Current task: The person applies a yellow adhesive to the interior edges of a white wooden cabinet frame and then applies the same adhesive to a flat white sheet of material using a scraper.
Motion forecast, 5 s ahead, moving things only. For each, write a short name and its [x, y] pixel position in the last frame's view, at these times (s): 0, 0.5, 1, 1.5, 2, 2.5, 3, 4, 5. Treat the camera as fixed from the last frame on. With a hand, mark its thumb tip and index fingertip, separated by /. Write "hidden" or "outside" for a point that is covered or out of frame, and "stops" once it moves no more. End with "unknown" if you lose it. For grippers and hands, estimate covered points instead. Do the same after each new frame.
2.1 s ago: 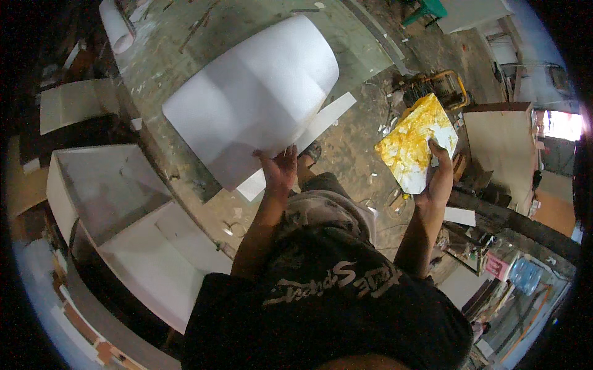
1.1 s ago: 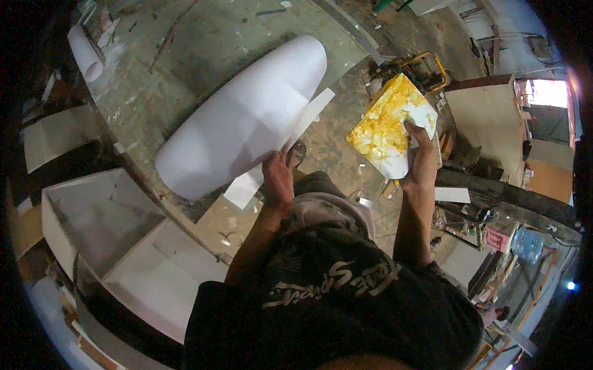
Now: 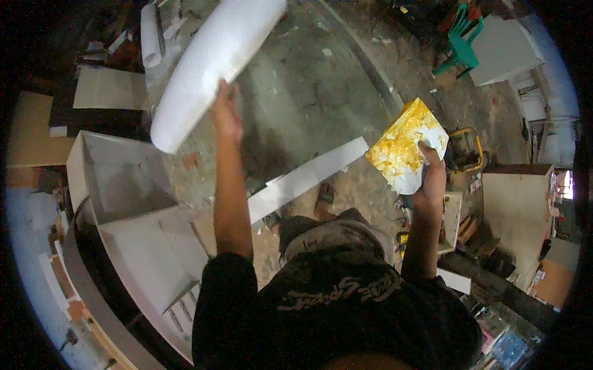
curled white laminate sheet: [211, 60] [250, 132] [269, 137] [258, 138] [258, 143] [259, 141] [259, 141] [240, 123] [245, 123]
glue-covered flat scraper: [408, 145] [410, 152] [410, 149] [308, 122] [307, 129] [312, 118] [318, 122] [313, 126] [316, 121]
left hand: [224, 83]/[222, 77] [281, 174]/[286, 166] [294, 169]/[284, 168] [274, 175]/[275, 171] [206, 181]/[199, 180] [202, 194]/[189, 202] [176, 153]/[194, 154] [156, 122]/[161, 101] [247, 108]/[228, 91]
right hand: [422, 145]/[418, 134] [425, 148]/[419, 139] [425, 147]/[418, 136] [318, 118]/[312, 116] [313, 121]/[314, 119] [317, 112]/[311, 108] [321, 114]/[314, 109] [318, 118]/[307, 110] [321, 115]/[309, 113]

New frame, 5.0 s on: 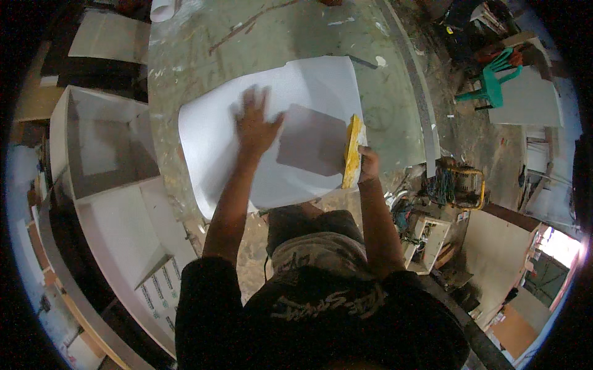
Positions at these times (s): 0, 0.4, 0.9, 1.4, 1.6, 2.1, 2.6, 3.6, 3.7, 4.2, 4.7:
glue-covered flat scraper: [353, 152] [347, 152] [297, 72] [320, 92] [324, 90] [322, 87] [328, 94] [346, 166] [342, 157] [349, 170] [337, 139]
left hand: [282, 116]/[263, 90] [249, 122]/[223, 104] [272, 114]/[243, 95] unknown
right hand: [361, 149]/[348, 140] [352, 147]/[341, 139] [324, 81]/[315, 74] [333, 105]/[315, 88] [335, 104]/[316, 86] [332, 100]/[313, 83] [340, 109]/[319, 88] [343, 185]/[337, 163] [342, 174]/[334, 153] [353, 184]/[340, 168] [365, 148]/[346, 140]

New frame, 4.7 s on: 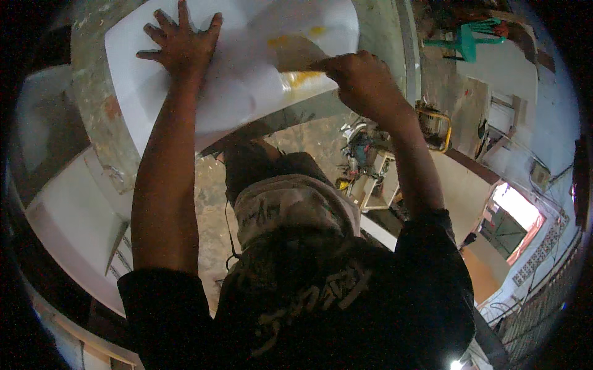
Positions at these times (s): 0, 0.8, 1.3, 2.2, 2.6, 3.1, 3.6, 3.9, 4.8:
curled white laminate sheet: [230, 60] [228, 77] [232, 63] [233, 67] [222, 72] [212, 69] [220, 71] [210, 79] [209, 83]
glue-covered flat scraper: [308, 67] [305, 89] [332, 51] [313, 41] [315, 85] [247, 71] [203, 118] [222, 53] [292, 63]
left hand: [219, 16]/outside [234, 26]/[197, 4] [237, 22]/outside [239, 21]/outside [231, 28]/[200, 3] [185, 52]/[178, 30] [156, 54]/[155, 37] [178, 63]/[156, 39] [176, 61]/[155, 38]
right hand: [344, 80]/[320, 69] [318, 101]/[303, 91] [366, 70]/[337, 51] [345, 57]/[322, 44] [339, 95]/[315, 84] [257, 83]/[242, 76] [206, 129]/[191, 116] [250, 57]/[226, 49] [322, 77]/[296, 64]

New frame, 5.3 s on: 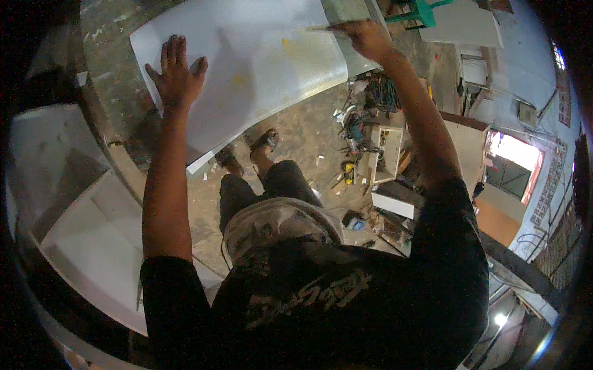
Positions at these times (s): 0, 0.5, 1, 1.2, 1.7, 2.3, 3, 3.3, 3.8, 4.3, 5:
curled white laminate sheet: [241, 65] [241, 59] [240, 59] [240, 59] [241, 60] [245, 59] [252, 55] [253, 60] [245, 63] [242, 61] [233, 62]
glue-covered flat scraper: [329, 30] [346, 86] [309, 127] [313, 81] [312, 101] [255, 57] [246, 92] [234, 65] [253, 77] [307, 92] [388, 90]
right hand: [355, 35]/[333, 26] [354, 94]/[334, 89] [324, 126]/[307, 121] [323, 94]/[328, 91] [334, 113]/[314, 110] [285, 63]/[260, 55] [252, 102]/[233, 92] [256, 73]/[238, 71] [251, 78]/[252, 61] [315, 93]/[317, 78] [400, 91]/[397, 85]

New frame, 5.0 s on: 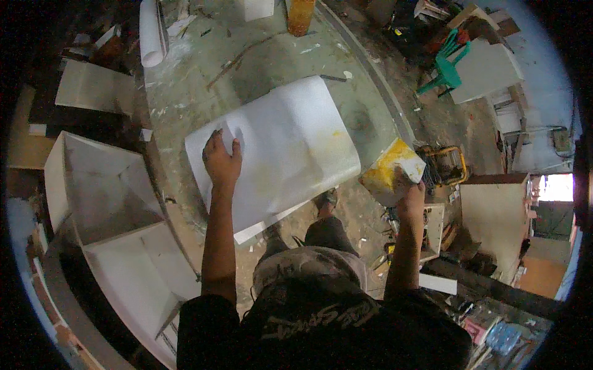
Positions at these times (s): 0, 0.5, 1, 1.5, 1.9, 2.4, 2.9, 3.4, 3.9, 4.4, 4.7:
curled white laminate sheet: [276, 150] [280, 208] [280, 208] [280, 208] [280, 208] [290, 210] [285, 195] [283, 198] [267, 266] [269, 355] [217, 313]
glue-covered flat scraper: [393, 171] [420, 142] [418, 152] [397, 127] [376, 196] [364, 196] [366, 193] [364, 195] [349, 211] [323, 141] [303, 93]
left hand: [236, 140]/[219, 129] [311, 23]/[275, 7] [324, 161]/[302, 132] [291, 236]/[277, 240] [295, 227]/[288, 231] [293, 211]/[290, 221] [294, 197]/[289, 211] [291, 197]/[289, 212] [287, 270]/[277, 283] [306, 352]/outside [282, 331]/[255, 344]
right hand: [403, 169]/[403, 164] [432, 136]/[428, 136] [427, 143]/[426, 141] [405, 134]/[404, 127] [377, 196]/[371, 186] [356, 198]/[355, 191] [357, 194]/[358, 188] [356, 195]/[355, 189] [349, 218]/[346, 209] [268, 248]/[260, 236] [271, 124]/[277, 108]

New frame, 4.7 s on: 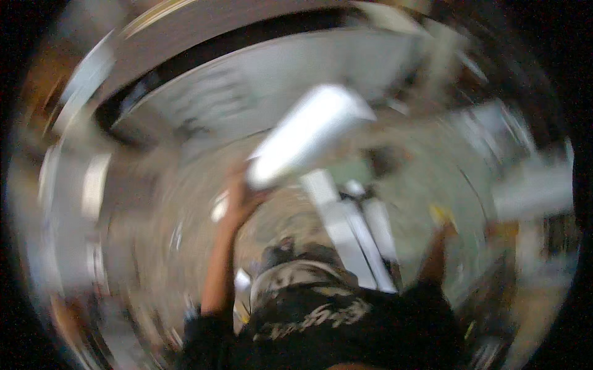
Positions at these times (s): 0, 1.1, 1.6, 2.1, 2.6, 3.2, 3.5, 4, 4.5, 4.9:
curled white laminate sheet: [301, 134] [422, 158] [447, 135] [434, 127] [429, 119] [400, 103] [394, 137] [393, 148] [401, 167] [386, 156]
glue-covered flat scraper: [442, 217] hidden hidden hidden hidden [438, 199] [438, 199] [423, 207] [435, 231] [445, 253]
left hand: [275, 194]/[257, 164] [389, 139]/[420, 118] [437, 77]/[475, 49] [450, 56]/[465, 38] outside/[410, 12] [324, 45]/[334, 29] [349, 70]/[359, 82] [356, 99]/[356, 106] [372, 104]/[374, 110] [371, 108]/[363, 102]
right hand: [422, 195]/[431, 198] [465, 192]/[468, 194] [533, 196]/[532, 196] [546, 207]/[543, 205] [525, 213]/[523, 210] [470, 158]/[469, 162] [465, 165]/[465, 169] [415, 209]/[434, 221] [423, 217]/[431, 219] [443, 260]/[448, 261]

